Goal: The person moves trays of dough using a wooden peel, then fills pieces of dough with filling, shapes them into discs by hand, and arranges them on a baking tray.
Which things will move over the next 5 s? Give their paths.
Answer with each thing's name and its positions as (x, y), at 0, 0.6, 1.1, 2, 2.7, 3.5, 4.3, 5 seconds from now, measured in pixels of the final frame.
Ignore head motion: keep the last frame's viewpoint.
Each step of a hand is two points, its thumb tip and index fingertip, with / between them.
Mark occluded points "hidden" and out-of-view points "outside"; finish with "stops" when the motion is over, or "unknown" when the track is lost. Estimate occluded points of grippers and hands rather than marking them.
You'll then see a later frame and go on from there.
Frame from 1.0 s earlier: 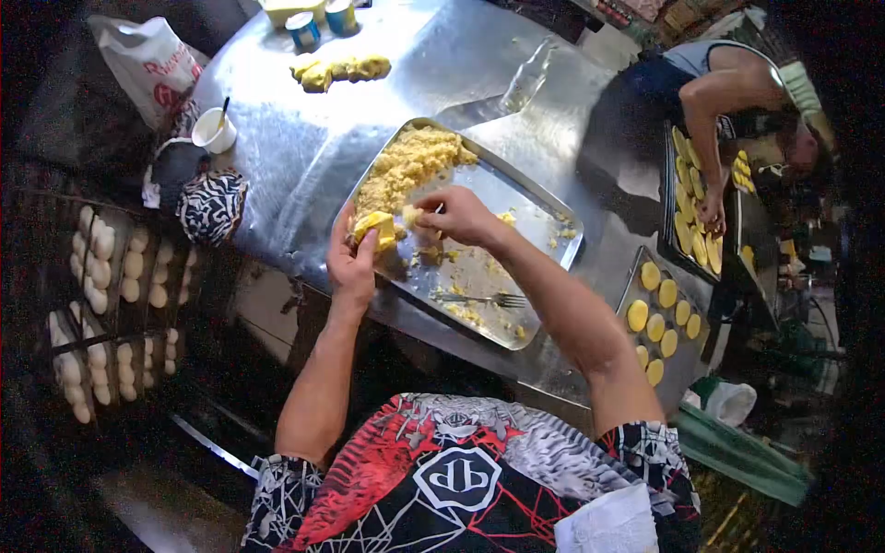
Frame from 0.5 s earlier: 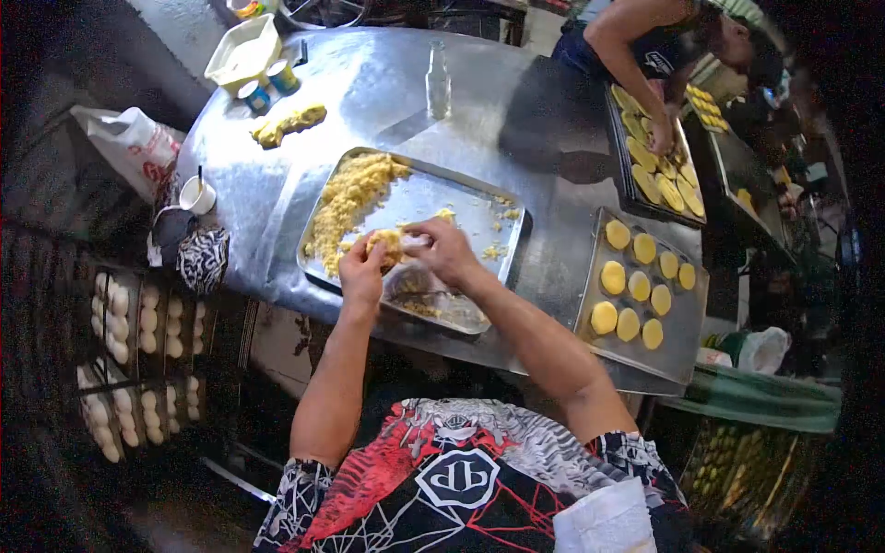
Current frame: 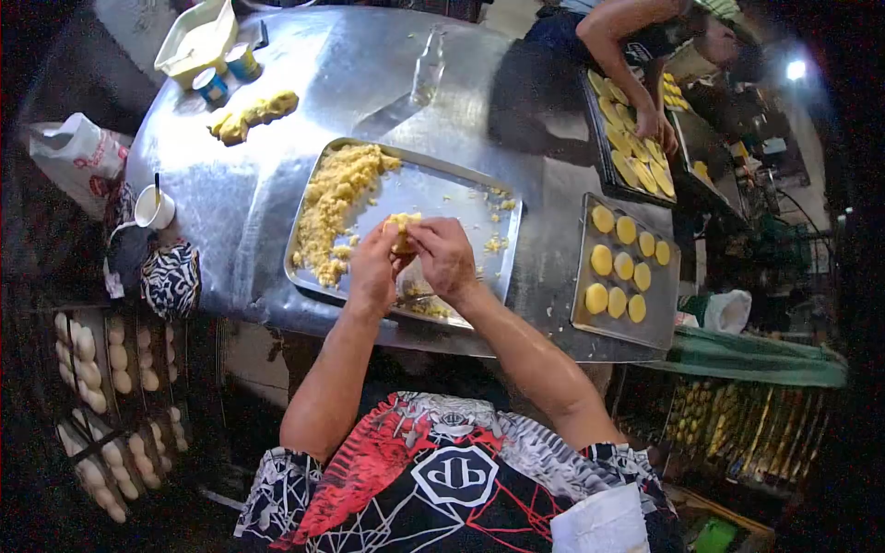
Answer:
yellow dough piece: (402, 232) (538, 276) (561, 312) (554, 311) (553, 308) (607, 327) (659, 278) (659, 283)
yellow dough piece: (282, 102) (282, 102) (282, 102) (282, 102) (282, 102) (282, 102) (282, 102) (340, 125)
clump of crumbly yellow filling: (402, 223) (543, 273) hidden hidden hidden hidden hidden hidden
left hand: (395, 226)/(402, 216) (542, 283)/(543, 262) (563, 308)/(559, 295) (545, 320)/(563, 293) (537, 322)/(543, 304) (610, 326)/(614, 311) (348, 182)/(338, 165) (332, 128)/(328, 117)
right hand: (413, 243)/(409, 227) (551, 284)/(546, 266) (570, 322)/(566, 306) (558, 316)/(556, 308) (566, 331)/(563, 313) (605, 331)/(603, 316) (658, 295)/(660, 281) (473, 231)/(471, 209)

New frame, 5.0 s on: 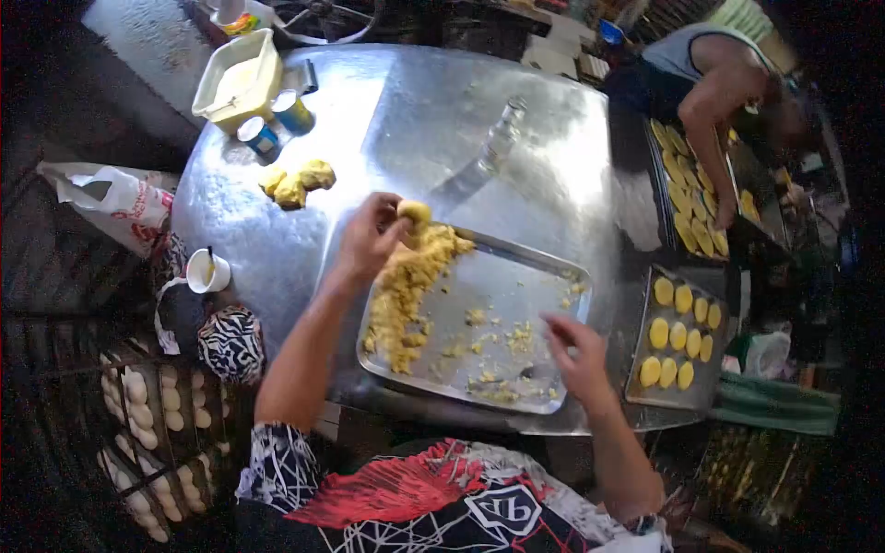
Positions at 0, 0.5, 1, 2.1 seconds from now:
yellow dough piece: (413, 213) (471, 356) (415, 350) (413, 344)
clump of crumbly yellow filling: hidden hidden (437, 270) (458, 296)
left hand: (406, 221)/(400, 205) (468, 358)/(463, 343) (414, 359)/(412, 345) (410, 351)/(406, 338)
right hand: (548, 338)/(548, 315) (481, 362)/(468, 346) (433, 273)/(435, 257) (464, 307)/(455, 292)

